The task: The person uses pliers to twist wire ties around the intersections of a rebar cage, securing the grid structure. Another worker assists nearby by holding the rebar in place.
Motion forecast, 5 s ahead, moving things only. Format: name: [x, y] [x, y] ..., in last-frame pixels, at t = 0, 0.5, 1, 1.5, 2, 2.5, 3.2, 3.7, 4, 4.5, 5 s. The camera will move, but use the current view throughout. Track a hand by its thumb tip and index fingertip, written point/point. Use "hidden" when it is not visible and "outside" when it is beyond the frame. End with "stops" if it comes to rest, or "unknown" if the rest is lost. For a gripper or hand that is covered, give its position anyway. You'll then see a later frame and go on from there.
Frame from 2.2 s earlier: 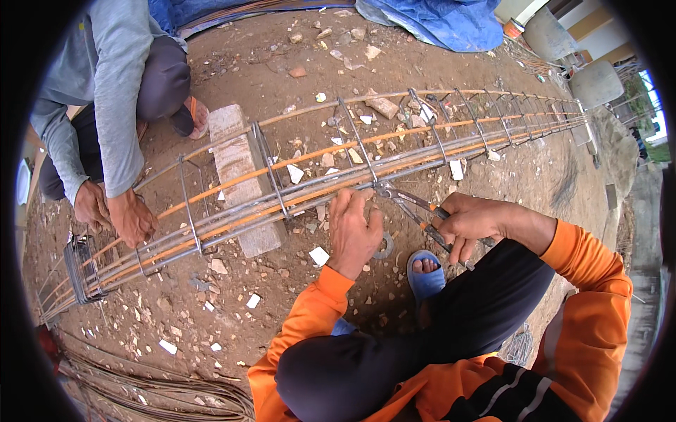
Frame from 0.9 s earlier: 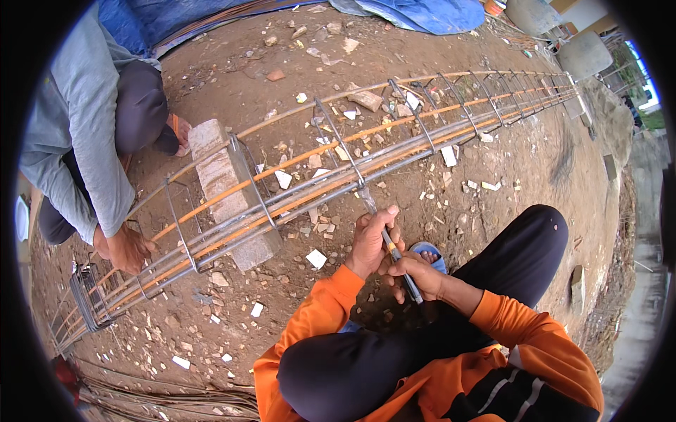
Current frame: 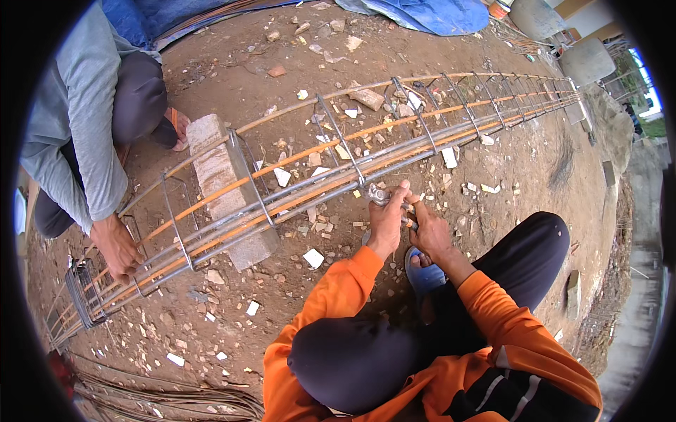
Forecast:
metal pliers with orange and black handles: [399, 209] [397, 226] [403, 217] [413, 208] [408, 236] [428, 232] [486, 195] [500, 98] [488, 88] [483, 92] [487, 98]
left hand: [403, 186]/[403, 196] [404, 200]/[405, 212] [399, 203]/[405, 206] [352, 203]/[339, 183] [352, 199]/[335, 166] [354, 194]/[330, 163] [389, 203]/[381, 173] [465, 144]/[452, 128] [470, 130]/[449, 122] [469, 129]/[453, 121] [474, 131]/[462, 123]
right hand: [410, 225]/[415, 205] [406, 255]/[404, 261] [427, 247]/[424, 230] [439, 228]/[419, 208] [432, 248]/[413, 225] [442, 252]/[436, 237] [498, 213]/[493, 197] [525, 108]/[513, 84] [514, 94]/[490, 71] [503, 85]/[488, 73] [511, 95]/[510, 94]

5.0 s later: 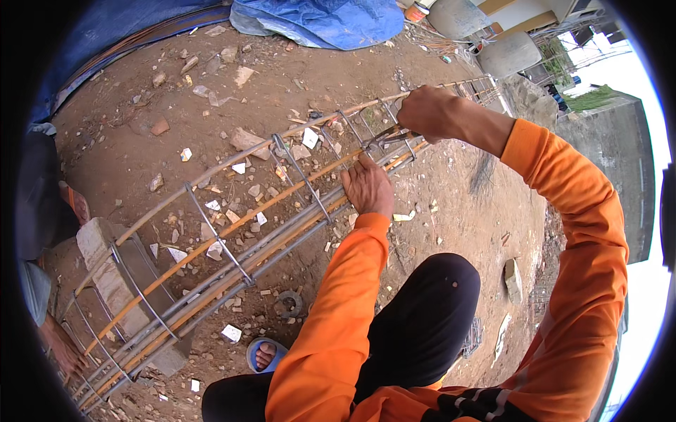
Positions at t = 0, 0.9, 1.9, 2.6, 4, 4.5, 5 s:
metal pliers with orange and black handles: [393, 133] [393, 128] [377, 125] [412, 122] [313, 129] [338, 147] [307, 130]
left hand: [379, 168]/[364, 161] [382, 175]/[357, 157] [353, 157]/[336, 150] [359, 148]/[341, 162] [309, 191]/[294, 191] [311, 189]/[299, 185] [312, 190]/[298, 184]
right hand: [423, 126]/[422, 123] [431, 121]/[427, 114] [404, 112]/[380, 104] [431, 142]/[426, 146] [324, 89]/[324, 82] [385, 140]/[359, 124] [316, 98]/[306, 87]

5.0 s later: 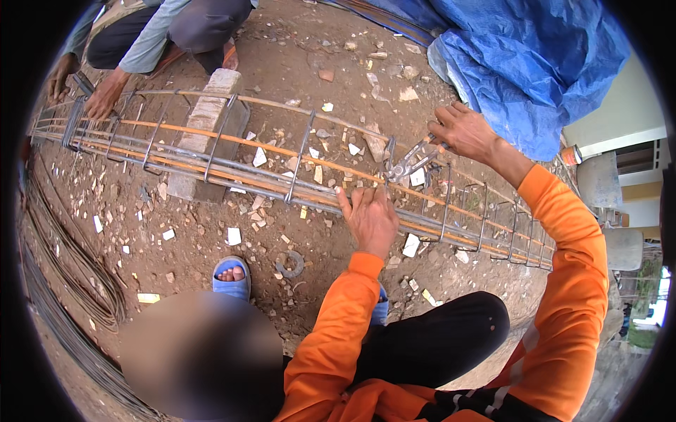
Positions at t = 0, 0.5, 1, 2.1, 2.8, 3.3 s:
metal pliers with orange and black handles: [418, 157] [421, 169] [421, 171] [424, 184] [364, 131] [421, 319]
left hand: [387, 200]/[381, 188] [385, 200]/[378, 188] [384, 201]/[377, 189] [383, 182]/[367, 179] [314, 155]/[304, 147] [471, 353]/[472, 344]
right hand: [441, 141]/[439, 127] [453, 169]/[433, 145] [454, 164]/[440, 153] [463, 200]/[447, 174] [399, 147]/[394, 129] [420, 321]/[422, 329]

